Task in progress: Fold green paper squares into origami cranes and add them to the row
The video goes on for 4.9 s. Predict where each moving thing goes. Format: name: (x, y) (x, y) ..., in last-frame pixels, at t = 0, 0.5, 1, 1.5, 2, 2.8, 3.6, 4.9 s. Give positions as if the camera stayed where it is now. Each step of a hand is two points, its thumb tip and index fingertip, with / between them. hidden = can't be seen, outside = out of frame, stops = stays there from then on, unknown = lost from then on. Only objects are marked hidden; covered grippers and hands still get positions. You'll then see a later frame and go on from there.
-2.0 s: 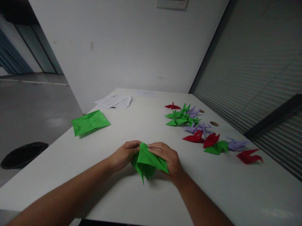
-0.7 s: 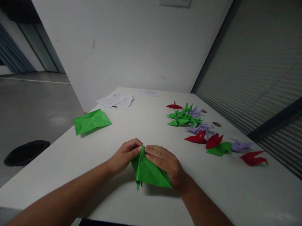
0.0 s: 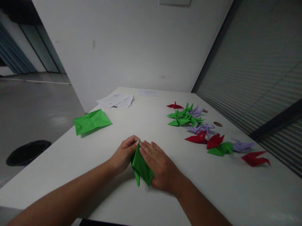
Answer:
green origami paper folded into a small square: (142, 166) (143, 160) (145, 159) (143, 162) (146, 153) (148, 149) (145, 150) (148, 151)
left hand: (141, 143)/(139, 147) (142, 147)/(142, 141) (144, 147)/(139, 141) (142, 143)/(140, 144) (142, 148)/(138, 139) (146, 164)/(151, 156) (140, 175)/(146, 160) (142, 162)/(144, 157)
right hand: (146, 171)/(139, 149) (145, 168)/(142, 145) (153, 152)/(154, 142) (149, 151)/(150, 154) (153, 147)/(154, 149) (157, 148)/(154, 146) (147, 160)/(149, 141) (151, 154)/(150, 140)

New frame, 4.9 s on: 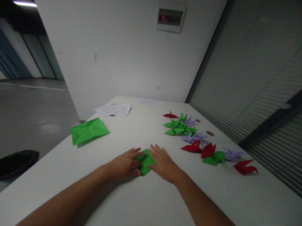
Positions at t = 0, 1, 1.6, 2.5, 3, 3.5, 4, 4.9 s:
left hand: (140, 174)/(142, 168) (138, 171)/(146, 165) (140, 174)/(149, 169) (141, 188)/(149, 176) (139, 186)/(149, 176) (136, 171)/(145, 161) (135, 165)/(142, 164) (138, 175)/(149, 166)
right hand: (149, 165)/(148, 150) (156, 159)/(152, 158) (152, 160)/(155, 160) (155, 162)/(150, 165) (156, 171)/(147, 167) (156, 171)/(148, 169) (155, 172)/(145, 168) (158, 171)/(147, 167)

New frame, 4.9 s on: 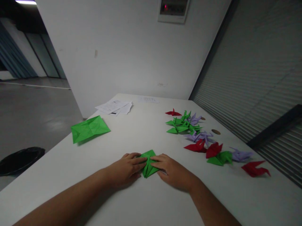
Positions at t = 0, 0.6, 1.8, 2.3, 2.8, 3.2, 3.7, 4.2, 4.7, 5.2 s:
left hand: (139, 175)/(149, 166) (136, 185)/(146, 175) (136, 188)/(148, 177) (136, 188)/(148, 176) (142, 193)/(152, 172) (150, 193)/(156, 167) (145, 181)/(147, 162) unknown
right hand: (159, 172)/(148, 167) (158, 171)/(147, 162) (157, 171)/(150, 156) (157, 166)/(155, 165) (160, 169)/(155, 168) stops

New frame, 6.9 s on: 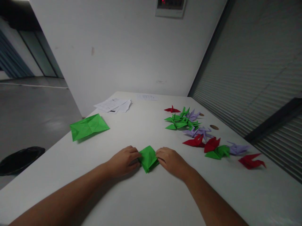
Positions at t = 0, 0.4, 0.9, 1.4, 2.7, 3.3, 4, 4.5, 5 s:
left hand: (139, 163)/(143, 160) (141, 171)/(146, 154) (139, 161)/(144, 153) (137, 158)/(143, 150) (138, 156)/(141, 148) stops
right hand: (158, 159)/(155, 161) (158, 160)/(152, 161) (157, 160)/(151, 156) (153, 157)/(148, 151) (150, 157)/(149, 150) (149, 156)/(152, 156) (150, 157)/(152, 157) (151, 157)/(152, 157) (152, 157)/(153, 157)

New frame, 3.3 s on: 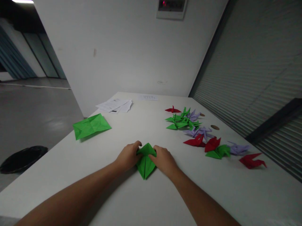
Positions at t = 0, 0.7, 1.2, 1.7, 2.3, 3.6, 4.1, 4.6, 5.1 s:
left hand: (140, 154)/(142, 148) (140, 155)/(142, 148) (140, 155)/(142, 147) (139, 154)/(142, 147) (138, 154)/(142, 149) (139, 156)/(144, 151) (140, 156)/(144, 151) (141, 155)/(142, 154) (149, 181)/(152, 173)
right hand: (151, 156)/(153, 155) (151, 156)/(153, 156) (152, 156)/(153, 156) (154, 156)/(154, 156) (153, 162)/(154, 159) (152, 162)/(156, 162) (151, 161)/(154, 163) (152, 158)/(155, 159) (153, 158)/(156, 160)

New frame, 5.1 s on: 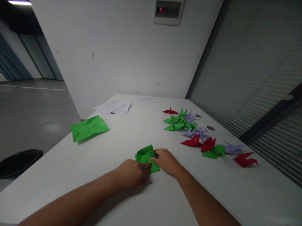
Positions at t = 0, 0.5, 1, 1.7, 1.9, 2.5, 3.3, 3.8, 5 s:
left hand: (147, 181)/(150, 173) (146, 183)/(152, 175) (146, 183)/(151, 175) (147, 185)/(151, 171) (148, 182)/(152, 166) (149, 182)/(149, 168) (145, 190)/(149, 179) (143, 194)/(150, 180) (135, 155)/(137, 154)
right hand: (151, 158)/(154, 161) (152, 151)/(159, 156) (153, 150)/(157, 155) (153, 160)/(155, 162) (156, 158)/(153, 160) (154, 159)/(150, 161) (153, 161)/(150, 159) (153, 156)/(152, 159) (150, 157)/(152, 160)

